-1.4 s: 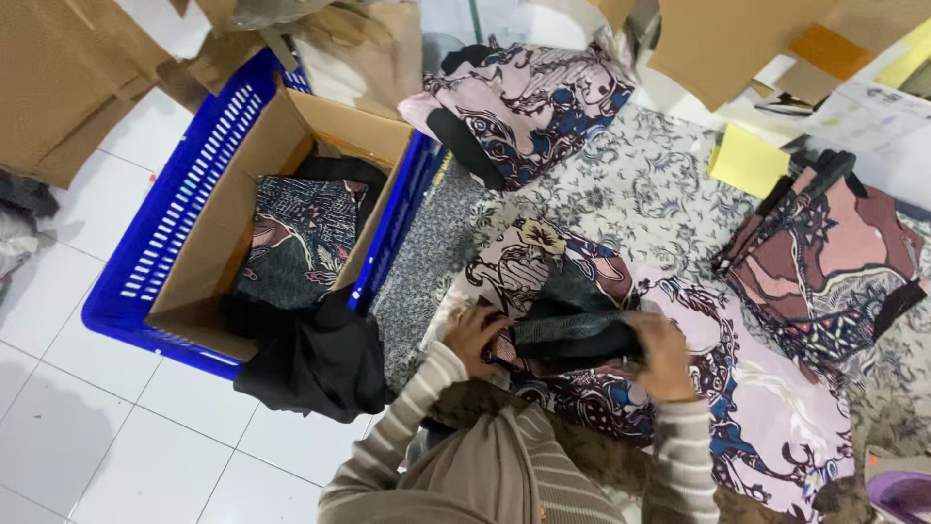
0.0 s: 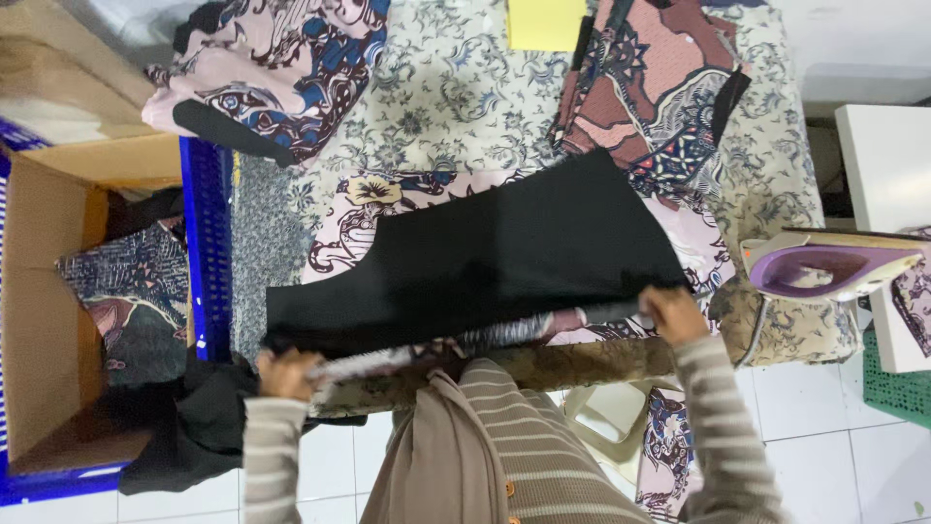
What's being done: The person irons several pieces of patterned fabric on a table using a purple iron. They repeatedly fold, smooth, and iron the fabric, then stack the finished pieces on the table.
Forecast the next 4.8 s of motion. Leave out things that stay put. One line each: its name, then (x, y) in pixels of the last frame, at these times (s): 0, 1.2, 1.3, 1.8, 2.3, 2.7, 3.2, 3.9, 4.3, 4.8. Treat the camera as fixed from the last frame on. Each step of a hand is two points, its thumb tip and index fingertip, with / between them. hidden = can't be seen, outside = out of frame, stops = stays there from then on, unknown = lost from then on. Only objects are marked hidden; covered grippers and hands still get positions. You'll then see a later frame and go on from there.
black-lined patterned fabric panel: (487, 265) (497, 234) (499, 236) (502, 237) (495, 248) (501, 244) (503, 251) (511, 251) (491, 250) (479, 253)
purple and white iron: (829, 268) (829, 268) (829, 268) (842, 278) (771, 288) (747, 311) (742, 328) (715, 346) (650, 332) (570, 332)
left hand: (322, 365)/(325, 339) (301, 298)/(297, 296) (306, 287)/(300, 282) (459, 304)/(445, 266) (451, 282)/(440, 272) (454, 277)/(442, 271) (588, 299)/(566, 273) (531, 309)/(524, 282) (487, 304)/(473, 286) (383, 320)/(371, 304)
right hand: (645, 300)/(640, 291) (673, 270)/(672, 257) (664, 264)/(671, 250) (803, 281)/(850, 299) (796, 276)/(810, 257) (732, 306)/(736, 281) (733, 321)/(739, 297) (700, 333)/(708, 308) (634, 325)/(641, 299) (542, 337)/(549, 308)

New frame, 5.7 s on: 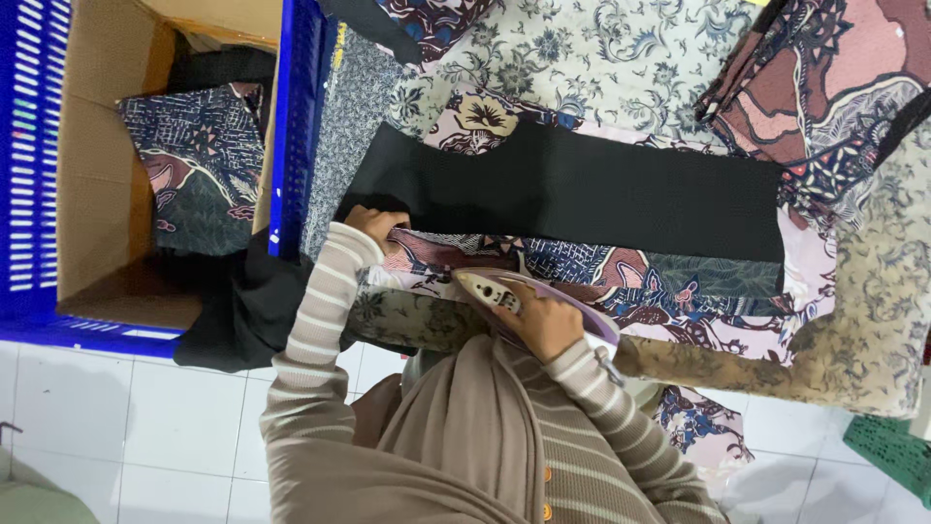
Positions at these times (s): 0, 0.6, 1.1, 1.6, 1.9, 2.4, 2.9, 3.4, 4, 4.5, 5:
black-lined patterned fabric panel: (567, 211) (579, 208) (583, 205) (585, 198) (579, 197) (574, 194) (621, 214) (633, 207) (635, 208) (755, 204) (655, 213)
purple and white iron: (534, 307) (469, 301) (600, 328) (584, 302) (551, 292) outside outside outside stops
left hand: (400, 253)/(404, 227) (405, 234)/(404, 213) (407, 232)/(406, 214) (403, 227)/(404, 210) (395, 224)/(396, 204) (401, 217)/(396, 187) (662, 283)/(671, 239) (732, 304)/(737, 276) (527, 246)/(539, 214) (371, 201)/(383, 179) (409, 271)/(431, 255)
right hand: (495, 308)/(514, 283) (425, 304)/(453, 284) (582, 319)/(608, 302) (516, 300)/(544, 296) (478, 291)/(507, 284) (776, 327)/(799, 322) outside (893, 348)/outside (802, 329)/(821, 317) outside (840, 336)/(838, 320)

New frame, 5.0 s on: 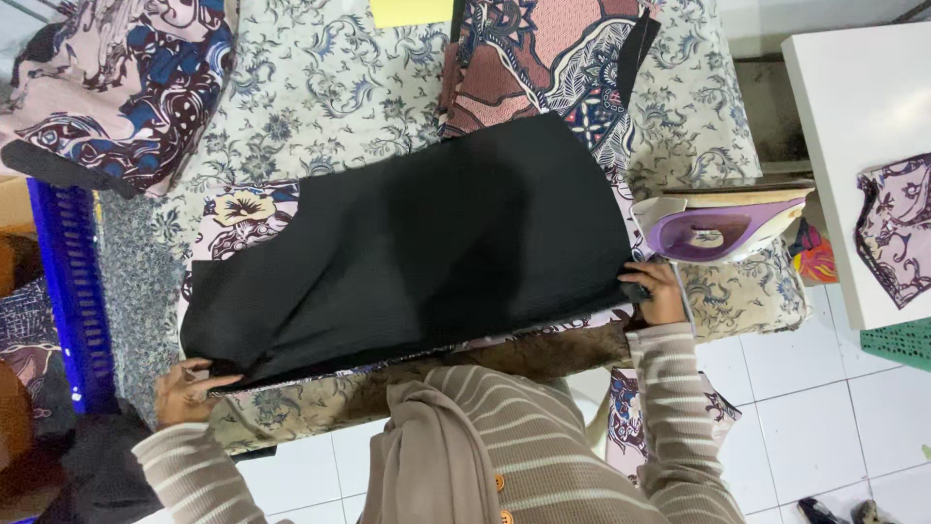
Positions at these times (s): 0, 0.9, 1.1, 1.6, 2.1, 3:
purple and white iron: (720, 227) (720, 227) (720, 227) (751, 215) (703, 279) (631, 243)
left hand: (222, 396)/(235, 373) (430, 266)/(414, 246) (580, 299)/(568, 255) (588, 304)/(588, 275) (600, 297)/(591, 275) (551, 302)/(535, 292)
right hand: (635, 289)/(623, 276) (628, 283)/(645, 281) (639, 290)/(666, 284) (745, 276)/(771, 257) (687, 324)/(700, 290) (645, 301)/(637, 271)

